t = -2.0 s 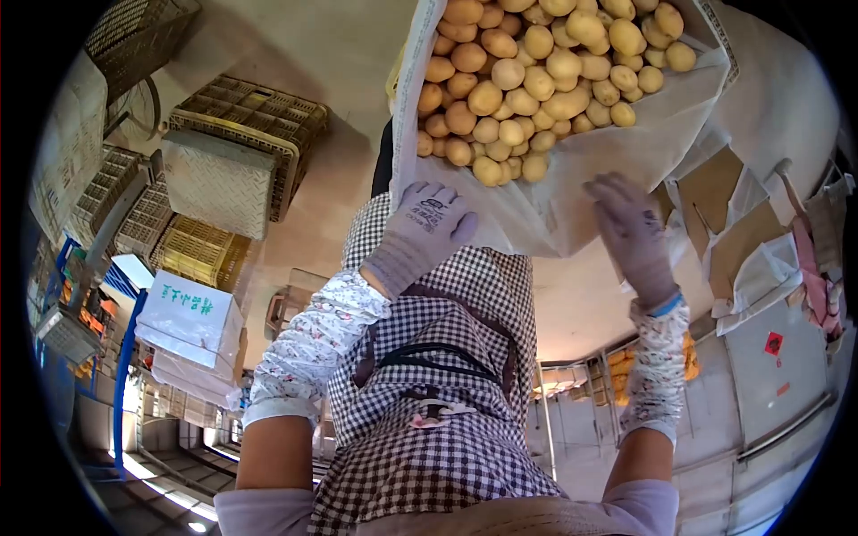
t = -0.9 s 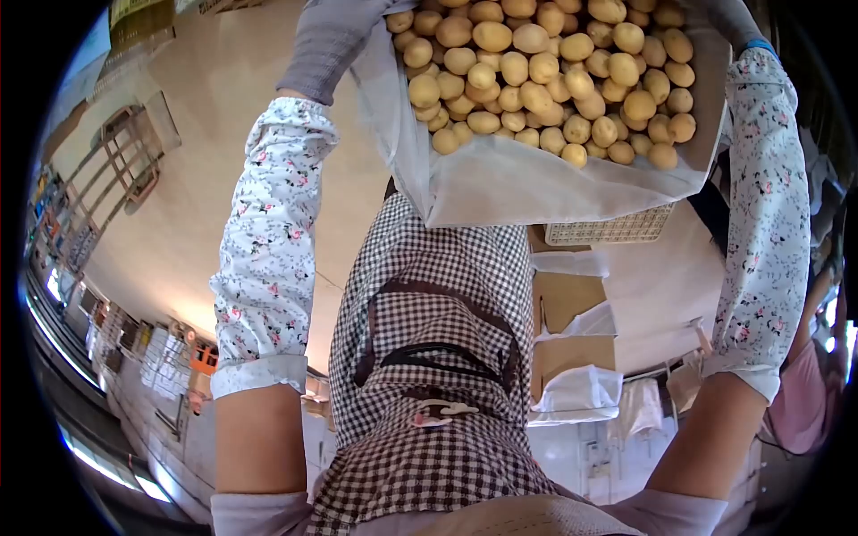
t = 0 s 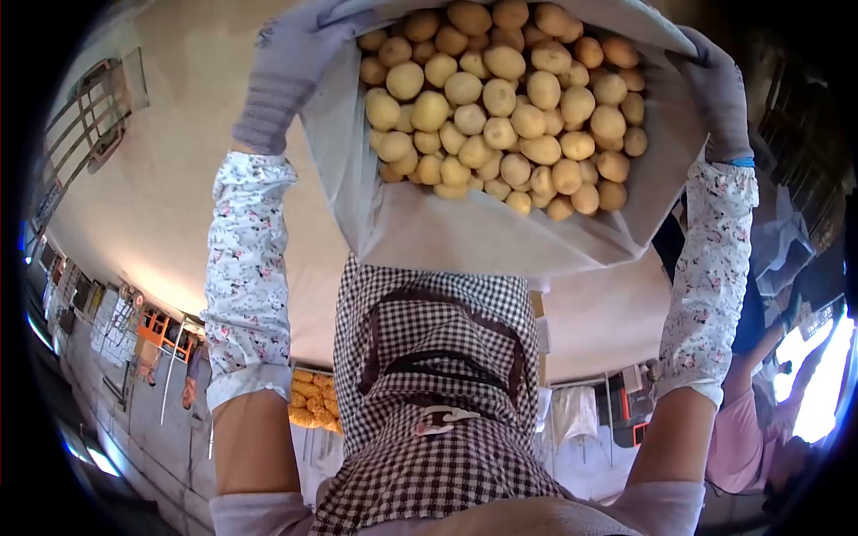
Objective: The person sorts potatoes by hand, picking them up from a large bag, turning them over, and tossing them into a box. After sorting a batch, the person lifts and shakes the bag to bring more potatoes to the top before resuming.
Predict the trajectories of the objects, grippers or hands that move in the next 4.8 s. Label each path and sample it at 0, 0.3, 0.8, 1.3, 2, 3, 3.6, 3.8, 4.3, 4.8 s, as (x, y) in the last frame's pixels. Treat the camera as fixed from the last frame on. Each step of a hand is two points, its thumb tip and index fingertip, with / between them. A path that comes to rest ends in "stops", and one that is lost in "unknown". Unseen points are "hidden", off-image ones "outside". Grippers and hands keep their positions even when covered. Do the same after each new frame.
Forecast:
white-lined box of potatoes: (503, 118) (501, 118) (497, 123) (503, 117) (537, 107) (567, 117) (567, 117) (550, 105) (518, 124) (539, 121)
yellow potato: hidden hidden hidden hidden (603, 173) (70, 140) hidden hidden hidden hidden
left hand: (353, 20)/outside (352, 19)/outside (342, 27)/outside outside outside (80, 123)/(68, 115) outside outside (391, 12)/outside outside
right hand: (671, 49)/(667, 25) (671, 49)/(666, 28) (668, 52)/(662, 41) (683, 70)/(689, 41) (569, 192)/(617, 151) (479, 206)/(481, 132) (706, 120)/(740, 88) (697, 80)/(704, 61) (694, 108)/(698, 97) (695, 86)/(701, 75)

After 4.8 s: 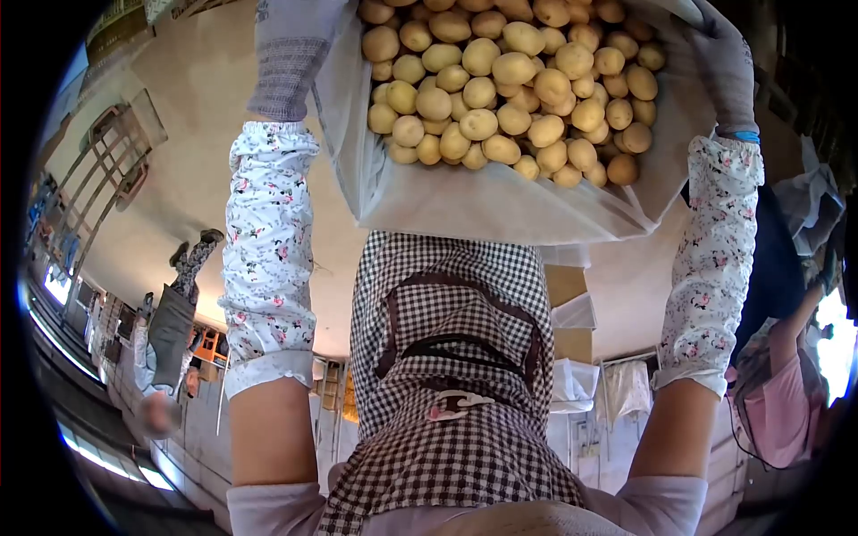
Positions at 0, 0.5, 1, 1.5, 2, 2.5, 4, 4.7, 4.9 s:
white-lined box of potatoes: (512, 87) (511, 78) (519, 80) (520, 70) (536, 71) (547, 76) (578, 93) stops
yellow potato: hidden hidden hidden hidden (584, 117) (594, 151) (443, 164) (467, 165) (475, 174)
yellow potato: hidden hidden hidden hidden hidden hidden (620, 61) (653, 170) (662, 200)
left hand: outside outside outside outside outside outside (441, 139)/(454, 148) (491, 184)/(481, 147) (500, 190)/(490, 162)
right hand: (673, 17)/(676, 4) (645, 29)/outside (495, 164)/(511, 140) (511, 27)/(504, 16) (561, 162)/(586, 79) (556, 206)/(618, 123) (611, 71)/(627, 49) (611, 180)/(671, 167) (607, 209)/(670, 211)

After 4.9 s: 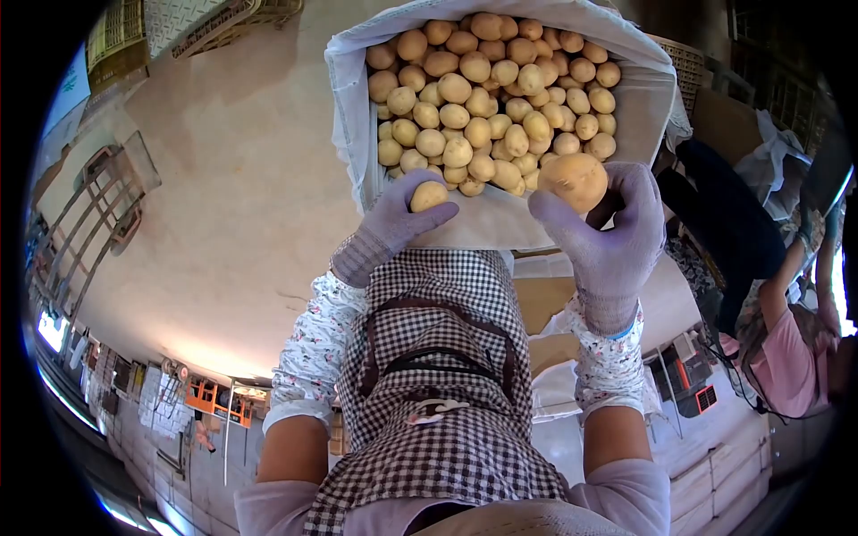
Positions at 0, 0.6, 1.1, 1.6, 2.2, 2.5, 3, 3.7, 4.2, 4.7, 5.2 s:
yellow potato: (429, 198) (398, 196) (326, 272) (183, 282) hidden hidden hidden hidden hidden hidden hidden
yellow potato: (572, 182) (505, 210) (388, 236) (195, 269) hidden hidden hidden hidden hidden hidden hidden
left hand: (452, 209)/(442, 186) (377, 179)/(426, 186) (398, 288)/(324, 225) (183, 302)/(181, 241) unknown
right hand: (521, 199)/(586, 192) (462, 240)/(519, 202) (414, 199)/(413, 177) (255, 208)/(275, 227) (424, 171)/(424, 176) (591, 174)/(586, 173) (557, 171)/(557, 154) (541, 141)/(550, 135) (521, 152)/(536, 117) (574, 135)/(557, 128) (574, 139)/(559, 132)

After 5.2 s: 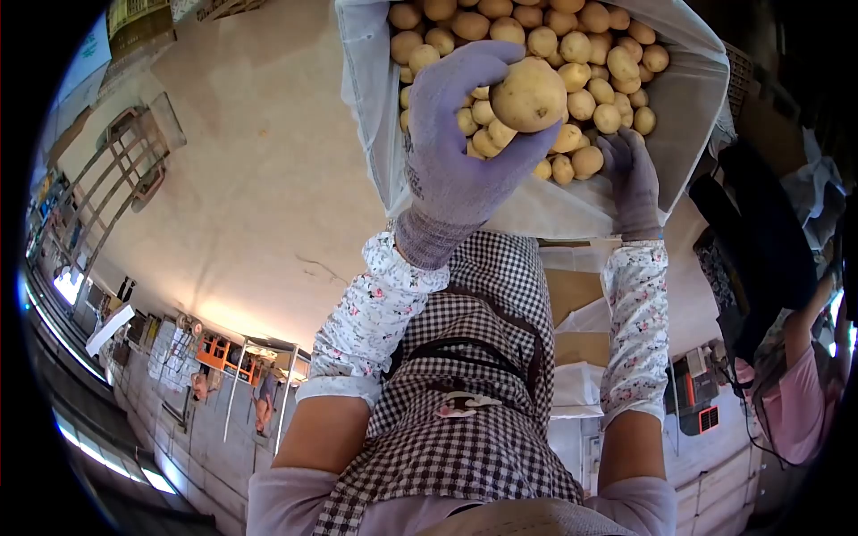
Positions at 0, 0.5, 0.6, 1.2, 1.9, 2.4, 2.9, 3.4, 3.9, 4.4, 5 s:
yellow potato: (527, 94) (445, 107) (437, 129) hidden hidden hidden hidden hidden hidden hidden hidden
yellow potato: hidden hidden hidden hidden hidden hidden hidden (474, 78) (501, 152) (379, 226) hidden
left hand: (540, 117)/(503, 63) (467, 123)/(444, 88) (448, 136)/(431, 110) (441, 100)/(437, 112) (526, 75)/(518, 70) (416, 94)/(401, 94) (392, 67)/(397, 75) (422, 81)/(410, 88) (420, 158)/(470, 93) (290, 227)/(385, 147) unknown
right hand: (634, 134)/(617, 124) (590, 54)/(590, 47) (655, 15)/(627, 19) (597, 132)/(582, 139) (612, 80)/(579, 82) (634, 115)/(641, 111) (625, 128)/(621, 125) (475, 94)/(465, 59) (485, 189)/(551, 127) (391, 255)/(380, 210) (405, 225)/(390, 170)

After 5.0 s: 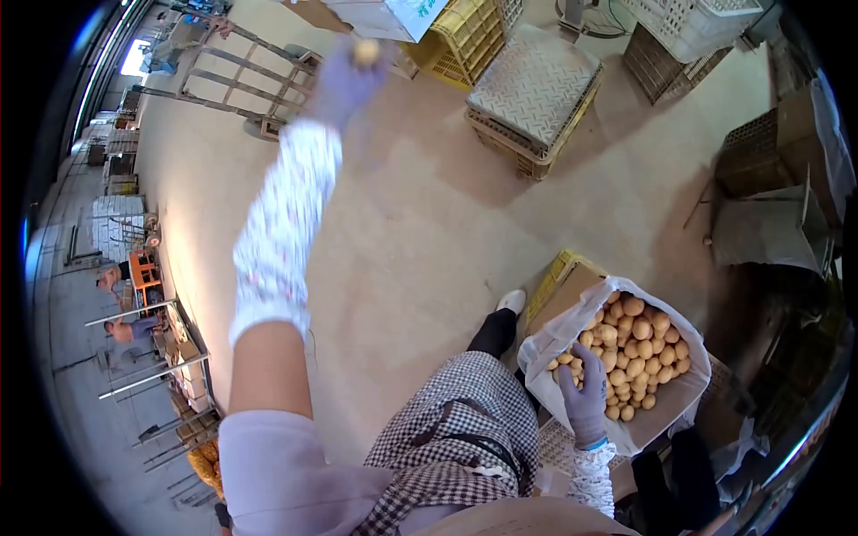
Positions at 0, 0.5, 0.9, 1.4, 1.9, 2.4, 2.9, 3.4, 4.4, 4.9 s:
white-lined box of potatoes: (619, 362) (619, 362) (619, 362) (619, 362) (632, 363) (619, 359) (615, 353) (616, 345) (625, 346) (626, 347)
yellow potato: hidden hidden hidden hidden hidden hidden hidden hidden (626, 362) (646, 380)
left hand: (355, 40)/(368, 42) (564, 297)/(584, 278) (648, 340)/(661, 323) (567, 380)/(581, 370) (579, 301)/(577, 274) (564, 293)/(558, 277) (567, 303)/(558, 291) (558, 302)/(550, 289) stops
right hand: (564, 371)/(577, 348) (650, 409)/(649, 408) (607, 373)/(621, 368) (669, 363)/(675, 363) (560, 364)/(573, 354) (678, 401)/(693, 398) (661, 402)/(664, 407) (665, 381)/(665, 387) (620, 365)/(629, 354) (631, 384)/(656, 374)

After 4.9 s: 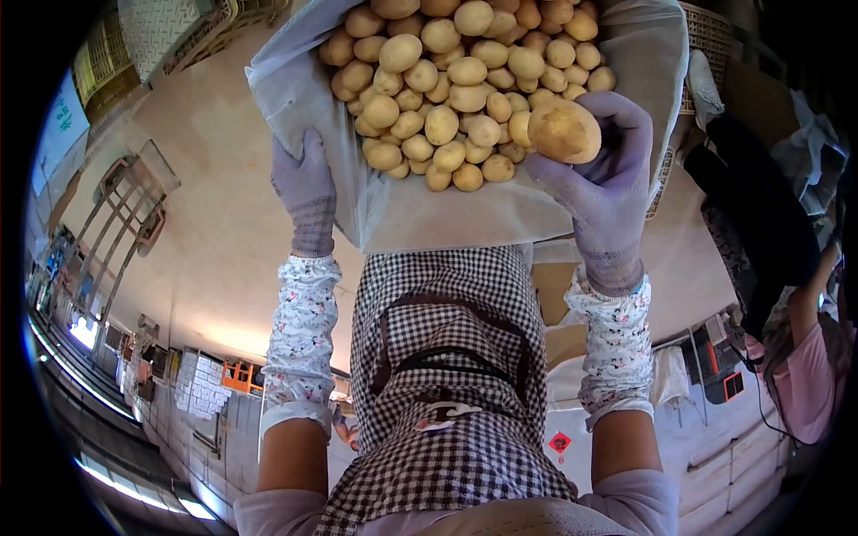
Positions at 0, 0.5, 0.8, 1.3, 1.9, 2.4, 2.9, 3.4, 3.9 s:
yellow potato: hidden hidden hidden hidden hidden hidden (416, 106) (458, 127) (429, 148)
left hand: (311, 130)/(298, 120) (310, 130)/(300, 121) (305, 131)/(295, 120) (328, 122)/(319, 113) (314, 123)/(305, 116) (318, 121)/(308, 107) (307, 123)/(297, 116) stops
right hand: (527, 164)/(583, 97) (330, 113)/(319, 87) (393, 73)/(379, 48) (520, 149)/(512, 115) (486, 156)/(461, 136) (514, 125)/(503, 99) (395, 136)/(399, 84) (424, 165)/(437, 87) (408, 187)/(436, 134)

